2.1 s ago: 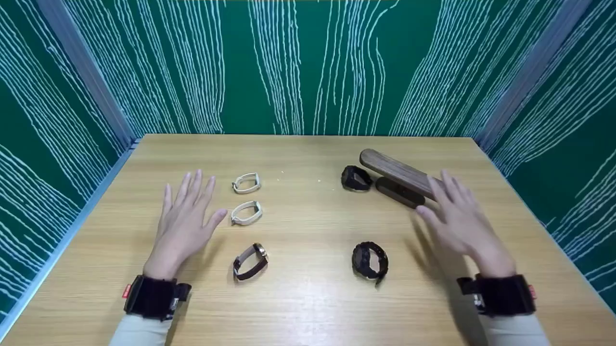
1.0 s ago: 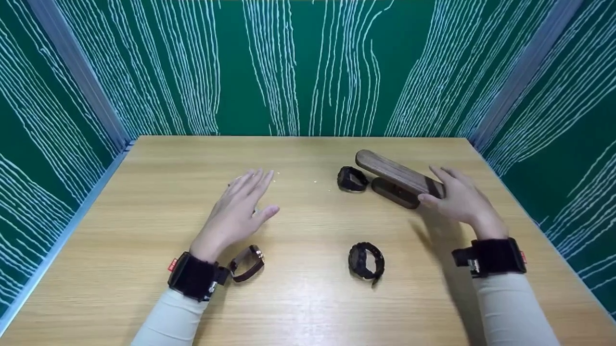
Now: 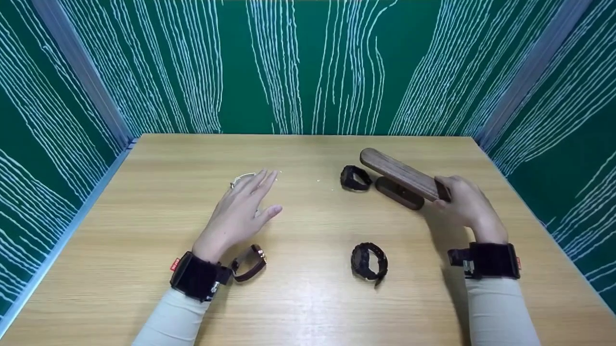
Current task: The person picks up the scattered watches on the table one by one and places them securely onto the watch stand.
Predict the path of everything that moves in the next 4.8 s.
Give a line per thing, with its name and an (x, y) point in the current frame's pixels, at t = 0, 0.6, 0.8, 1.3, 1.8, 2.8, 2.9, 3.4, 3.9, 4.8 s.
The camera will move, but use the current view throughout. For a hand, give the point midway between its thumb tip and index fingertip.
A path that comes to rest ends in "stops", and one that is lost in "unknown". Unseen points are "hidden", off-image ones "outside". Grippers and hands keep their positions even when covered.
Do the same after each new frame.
wooden watch stand: (404, 179) (405, 181) (404, 182) (402, 187) (398, 190) (384, 194) (382, 195) (374, 195) (362, 198) (346, 199)
left hand: (291, 186) (287, 183) (286, 184) (283, 182) stops
right hand: (446, 189) (447, 192) (447, 194) (444, 198) (441, 200) (429, 202) (428, 202) (421, 201) (408, 203) (392, 203)

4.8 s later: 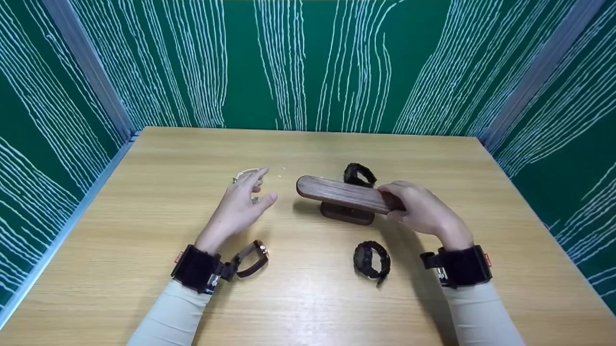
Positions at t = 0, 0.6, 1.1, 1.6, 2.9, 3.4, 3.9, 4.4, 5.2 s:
wooden watch stand: (349, 197) (336, 198) (327, 199) (320, 200) (313, 203) stops
left hand: (284, 179) (286, 182) (289, 184) (292, 188) (286, 196) (286, 196) (283, 196) (283, 198) (265, 207)
right hand: (396, 202) (383, 200) (373, 199) (368, 201) (362, 200) (368, 197) (367, 198) (366, 199) (371, 186)

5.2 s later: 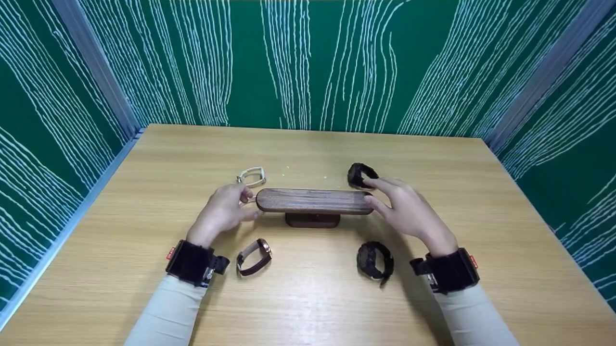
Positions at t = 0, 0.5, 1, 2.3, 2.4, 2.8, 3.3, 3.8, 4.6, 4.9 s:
white watch with round face: (249, 205) (249, 206) (250, 206) (242, 176) (247, 177) (272, 181) (305, 197) (321, 205) (328, 205) (329, 204)
left hand: (269, 205) (267, 213) (264, 214) (258, 175) (263, 175) (286, 180) (315, 194) (329, 201) stops
right hand: (376, 186) (375, 185) (373, 186) (372, 186) (371, 186) (363, 191) (349, 202) (339, 213) (348, 213) (352, 211)

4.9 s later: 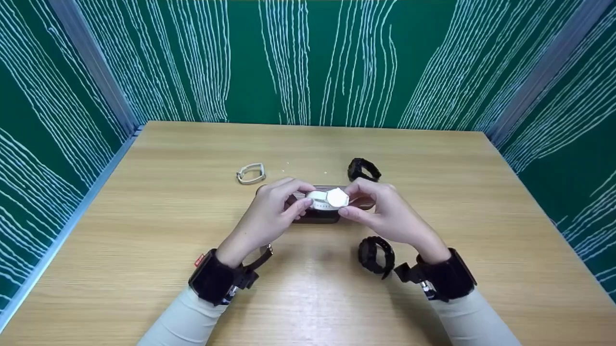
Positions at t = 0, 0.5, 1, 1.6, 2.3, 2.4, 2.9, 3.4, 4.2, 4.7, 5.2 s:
white watch with round face: (329, 200) (328, 201) (329, 206) (328, 209) (327, 212) (327, 213) (326, 217) (331, 212) (367, 181) (385, 171) (388, 177)
left hand: (326, 195) (328, 197) (333, 203) (332, 205) (331, 208) (331, 209) (331, 210) (331, 203) (276, 176) (280, 184) (283, 187)
right hand: (352, 206) (354, 206) (351, 210) (347, 213) (346, 215) (346, 216) (346, 220) (349, 214) (387, 180) (403, 171) (404, 176)

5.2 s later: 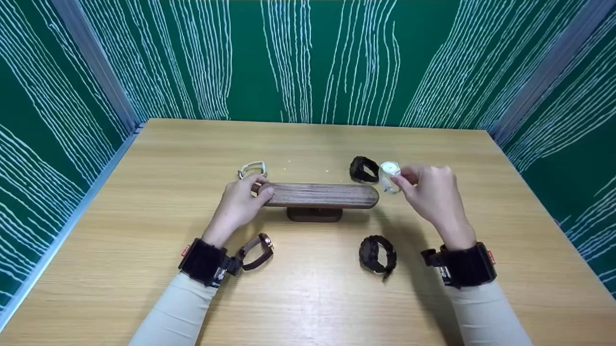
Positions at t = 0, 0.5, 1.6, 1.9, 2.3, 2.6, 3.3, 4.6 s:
white watch with round face: (390, 176) (383, 184) (377, 191) (377, 192) (377, 194) (375, 195) (370, 194) (361, 194)
right hand: (406, 175) (399, 185) (392, 195) (391, 197) (391, 199) (391, 201) (387, 201) (379, 201)

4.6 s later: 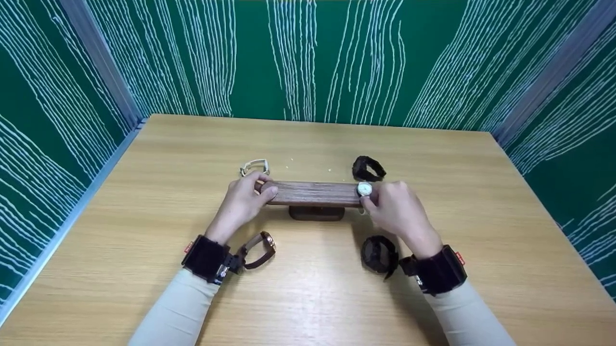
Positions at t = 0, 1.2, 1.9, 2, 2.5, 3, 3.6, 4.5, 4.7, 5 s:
white watch with round face: (364, 194) (345, 194) (338, 194) (336, 195) (332, 194) stops
right hand: (382, 201) (362, 202) (355, 201) (354, 201) (350, 201) (347, 200) (347, 201) stops

